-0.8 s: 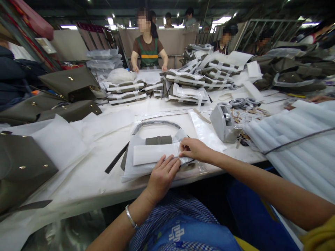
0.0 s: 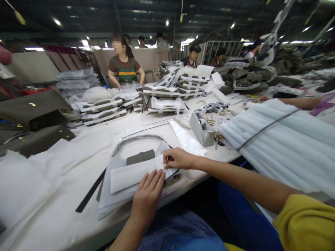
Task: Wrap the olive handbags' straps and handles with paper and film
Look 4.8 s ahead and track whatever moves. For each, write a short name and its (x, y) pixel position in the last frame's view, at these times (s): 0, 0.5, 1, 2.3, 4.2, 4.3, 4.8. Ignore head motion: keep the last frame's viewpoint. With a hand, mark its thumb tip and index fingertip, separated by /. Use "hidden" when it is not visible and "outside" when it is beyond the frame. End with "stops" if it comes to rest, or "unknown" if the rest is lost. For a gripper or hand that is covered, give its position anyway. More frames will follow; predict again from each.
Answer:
strip of clear tape: hidden hidden hidden (184, 180) (167, 173) (168, 171) (166, 162)

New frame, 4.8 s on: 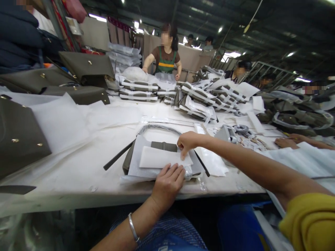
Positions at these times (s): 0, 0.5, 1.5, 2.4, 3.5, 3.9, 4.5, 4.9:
olive handbag wrapped in white paper: (162, 156) (162, 157) (164, 156) (168, 151) (160, 142) (159, 143) (164, 137) (181, 148)
left hand: (184, 178)/(186, 170) (185, 177)/(187, 169) (178, 176)/(184, 165) (152, 170)/(161, 158) (144, 164)/(148, 154) (145, 164)/(148, 154) (147, 160)/(150, 148) (165, 170)/(175, 161)
right hand: (182, 160)/(184, 150) (181, 161)/(175, 143) (185, 175)/(181, 160) (194, 168)/(188, 159) (204, 154)/(201, 152) (201, 159)/(196, 159) (162, 172)/(160, 154) (176, 200)/(169, 195)

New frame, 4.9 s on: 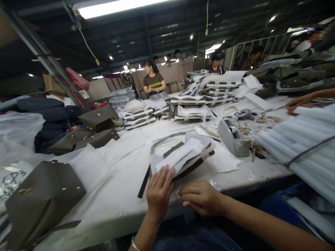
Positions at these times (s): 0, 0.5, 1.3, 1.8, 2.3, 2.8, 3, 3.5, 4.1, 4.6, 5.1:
olive handbag wrapped in white paper: (178, 156) (184, 171) (183, 172) (184, 169) (187, 170) (185, 169) (185, 168) (185, 166) (189, 166) (187, 162) (188, 163)
left hand: (171, 180)/(174, 169) (182, 196)/(189, 186) (183, 195)/(189, 186) (182, 194)/(188, 184) (179, 196)/(178, 186) (179, 195)/(180, 183) (180, 194)/(180, 183) (183, 195)/(181, 181) (180, 192)/(181, 178) (180, 188)/(180, 174) (180, 188)/(180, 175)
right hand: (186, 205)/(179, 202) (164, 154)/(167, 150) (160, 141)/(162, 142) (170, 173)/(167, 174) (180, 181)/(173, 185) (173, 163)/(170, 161) (168, 167)/(166, 168) (194, 193)/(184, 189) (195, 231)/(197, 235) (184, 202)/(179, 202) (190, 200)/(187, 201)

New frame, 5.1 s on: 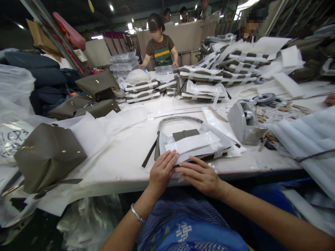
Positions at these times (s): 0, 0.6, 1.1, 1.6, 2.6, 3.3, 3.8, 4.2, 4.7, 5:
left hand: (176, 166)/(179, 154) (172, 165)/(178, 158) (172, 166)/(180, 159) (174, 166)/(183, 158) (175, 169)/(184, 162) (165, 117)/(163, 116) (168, 117)/(166, 117) (176, 145)/(179, 144) (178, 158)/(182, 155) (175, 161)/(181, 157)
right hand: (185, 178)/(182, 178) (185, 173)/(181, 173) (186, 172)/(180, 172) (189, 172)/(182, 170) (186, 167)/(180, 165) (190, 168)/(182, 168) (190, 168)/(183, 169) (186, 168)/(182, 169) (187, 169)/(182, 169) (190, 169)/(186, 171)

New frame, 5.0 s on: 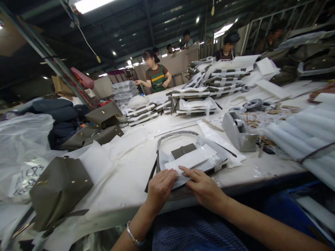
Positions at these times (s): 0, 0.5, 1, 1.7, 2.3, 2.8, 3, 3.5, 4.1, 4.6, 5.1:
olive handbag wrapped in white paper: (188, 158) (187, 159) (186, 160) (184, 162) (185, 160) (185, 159) (185, 161) (186, 162) (183, 161) stops
left hand: (174, 178)/(179, 173) (178, 184)/(182, 177) (176, 186)/(180, 177) (175, 185)/(179, 178) (174, 183)/(176, 181) (176, 184)/(177, 183) stops
right hand: (192, 186)/(188, 188) (190, 187)/(184, 187) (196, 206)/(189, 207) (179, 174)/(177, 178) (177, 169)/(179, 169) (176, 162)/(176, 166) (194, 200)/(187, 186) (190, 201)/(188, 202) (182, 178)/(178, 179) (184, 190)/(179, 194) (185, 193)/(177, 193)

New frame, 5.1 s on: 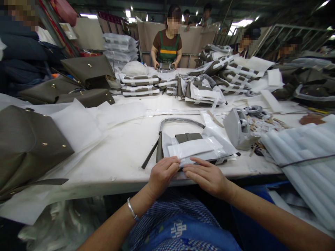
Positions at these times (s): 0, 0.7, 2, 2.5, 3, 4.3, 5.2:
olive handbag wrapped in white paper: (192, 147) (191, 145) (191, 147) (194, 147) (195, 147) (193, 148) (185, 151)
strip of clear tape: hidden hidden hidden hidden hidden (214, 177) (180, 165)
left hand: (179, 167)/(181, 167) (176, 166)/(180, 167) (179, 166)/(180, 161) (178, 166)/(180, 159) (178, 167)/(181, 160) (178, 167)/(180, 162) (177, 166)/(178, 165)
right hand: (194, 178)/(184, 177) (181, 155)/(181, 157) (206, 142)/(202, 140) (245, 119)/(246, 125) unknown

